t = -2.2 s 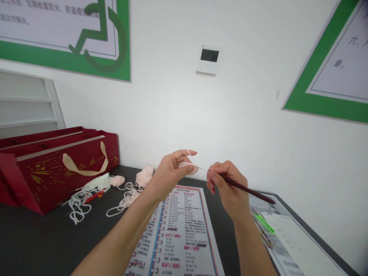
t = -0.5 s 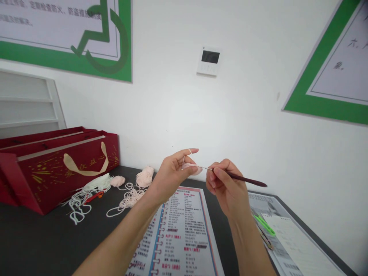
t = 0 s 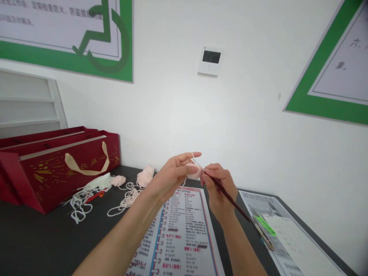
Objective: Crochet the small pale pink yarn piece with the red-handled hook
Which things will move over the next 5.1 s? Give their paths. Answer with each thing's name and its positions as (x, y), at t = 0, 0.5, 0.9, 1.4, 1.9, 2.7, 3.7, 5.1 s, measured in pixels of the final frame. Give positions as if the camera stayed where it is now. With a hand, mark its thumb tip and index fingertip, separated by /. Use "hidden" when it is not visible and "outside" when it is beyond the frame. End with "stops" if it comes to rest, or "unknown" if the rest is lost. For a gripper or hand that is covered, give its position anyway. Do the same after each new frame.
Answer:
red-handled crochet hook: (224, 192) (237, 189) (238, 181) (238, 195) (216, 195) (237, 201) (231, 185) (226, 202)
small pale pink crochet piece: (194, 171) (186, 173) (189, 168) (189, 166) (195, 171) (187, 163) (189, 170) (190, 166)
left hand: (200, 167)/(201, 153) (191, 168)/(198, 158) (198, 167)/(199, 154) (200, 164)/(198, 151) (207, 168)/(204, 155) (198, 164)/(200, 151) (193, 166)/(198, 152) (201, 165)/(199, 150)
right hand: (204, 176)/(204, 175) (212, 181)/(214, 181) (217, 173)/(219, 176) (211, 176)/(213, 180) (202, 178)/(198, 178) (210, 179)/(211, 185) (210, 176)/(212, 176) (204, 176)/(205, 181)

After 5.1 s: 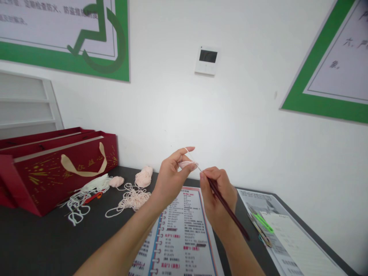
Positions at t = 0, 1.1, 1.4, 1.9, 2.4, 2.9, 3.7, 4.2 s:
red-handled crochet hook: (223, 201) (230, 204) (226, 176) (224, 184) (234, 185) (235, 180) (214, 194) (204, 201)
small pale pink crochet piece: (187, 165) (184, 163) (190, 169) (192, 171) (184, 174) (188, 167) (191, 169) (187, 163)
left hand: (198, 164)/(196, 150) (195, 163)/(197, 150) (200, 168)/(201, 150) (196, 166)/(197, 150) (189, 169)/(196, 156) (198, 165)/(197, 151) (202, 167)/(200, 151) (197, 162)/(195, 147)
right hand: (202, 175)/(202, 180) (205, 180)/(206, 186) (209, 170)/(212, 175) (203, 174)/(204, 174) (210, 178)/(212, 178) (211, 171)/(214, 174) (200, 176)/(197, 177) (195, 178)/(189, 179)

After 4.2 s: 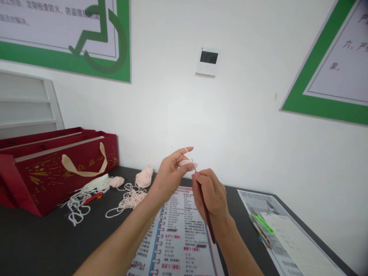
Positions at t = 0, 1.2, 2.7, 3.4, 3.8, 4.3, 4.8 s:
red-handled crochet hook: (204, 202) (220, 189) (238, 187) (231, 201) (211, 196) (226, 202) (222, 187)
small pale pink crochet piece: (187, 164) (193, 170) (188, 168) (190, 168) (192, 170) (185, 165) (192, 169)
left hand: (197, 163)/(195, 148) (203, 169)/(201, 151) (199, 167)/(197, 153) (200, 167)/(197, 152) (203, 169)/(201, 155) (194, 162)/(195, 150) (203, 169)/(201, 150)
right hand: (195, 179)/(189, 180) (201, 173)/(201, 176) (212, 175)/(214, 178) (203, 178)/(203, 181) (198, 180)/(191, 178) (202, 179)/(202, 184) (202, 174)/(203, 177)

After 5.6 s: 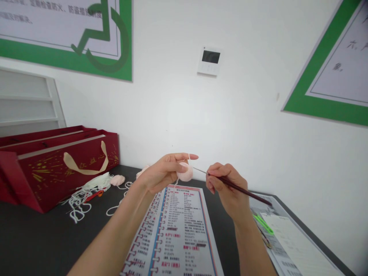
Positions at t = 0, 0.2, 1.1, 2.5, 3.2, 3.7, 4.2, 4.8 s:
red-handled crochet hook: (232, 185) (232, 180) (237, 180) (209, 203) (215, 200) (230, 186) (237, 186) (239, 189)
small pale pink crochet piece: (185, 172) (186, 176) (192, 169) (189, 165) (198, 169) (189, 168) (186, 178) (187, 185)
left hand: (190, 169)/(197, 158) (191, 172)/(199, 163) (199, 165)/(197, 153) (197, 162)/(196, 148) (206, 169)/(205, 152) (194, 164)/(196, 151) (191, 174)/(201, 163) (192, 180)/(205, 171)
right hand: (210, 178)/(212, 177) (214, 176)/(219, 179) (214, 169)/(217, 174) (197, 180)/(192, 181) (202, 177)/(201, 178) (209, 175)/(211, 174) (214, 182)/(218, 181) (216, 187)/(220, 185)

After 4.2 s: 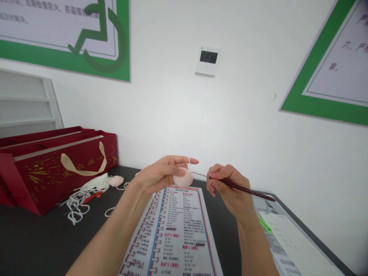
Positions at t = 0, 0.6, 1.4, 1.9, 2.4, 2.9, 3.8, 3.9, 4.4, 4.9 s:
red-handled crochet hook: (233, 185) (235, 188) (224, 172) (227, 175) (236, 182) (238, 196) (219, 209) (226, 200) (226, 193) (215, 192)
small pale pink crochet piece: (183, 178) (184, 185) (195, 175) (194, 174) (193, 172) (191, 169) (193, 165) (191, 165) (190, 162) (198, 166)
left hand: (188, 173)/(198, 162) (188, 180)/(203, 170) (203, 172)/(204, 158) (201, 170)/(198, 148) (199, 169)/(194, 147) (198, 165)/(192, 146) (193, 163)/(192, 149) (192, 163)/(192, 150) (192, 163)/(197, 159) (200, 166)/(195, 149)
right hand: (211, 182)/(214, 181) (213, 187)/(217, 184) (211, 164)/(215, 173) (211, 167)/(214, 174) (213, 172)/(214, 176) (209, 175)/(212, 181) (202, 179)/(202, 183) (205, 176)/(204, 181) (205, 174)/(204, 178) (201, 176)/(199, 175)

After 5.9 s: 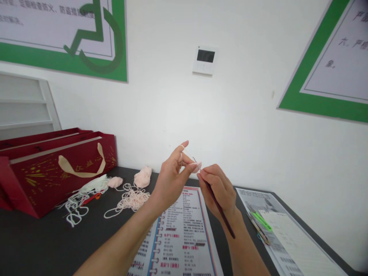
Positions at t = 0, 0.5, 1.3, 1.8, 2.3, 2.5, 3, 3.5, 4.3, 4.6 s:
red-handled crochet hook: (214, 198) (230, 182) (223, 198) (227, 175) (224, 199) (215, 203) (211, 199) (217, 204) (228, 184) (216, 204)
small pale pink crochet piece: (195, 167) (187, 163) (184, 163) (189, 164) (187, 165) (186, 165) (195, 168) (185, 165) (184, 163) (181, 167)
left hand: (197, 161)/(190, 141) (192, 159)/(187, 140) (189, 160)/(187, 142) (192, 161)/(190, 144) (191, 160)/(186, 141) (192, 160)/(186, 139) (197, 164)/(186, 137) (191, 161)/(179, 131) (190, 161)/(181, 134) (189, 166)/(185, 139)
right hand: (200, 178)/(196, 182) (208, 169)/(209, 175) (201, 181)/(199, 185) (212, 166)/(217, 175) (202, 181)/(200, 187) (200, 181)/(195, 188) (198, 178)/(197, 181) (199, 183)/(197, 187) (205, 172)/(207, 176) (201, 187)/(196, 193)

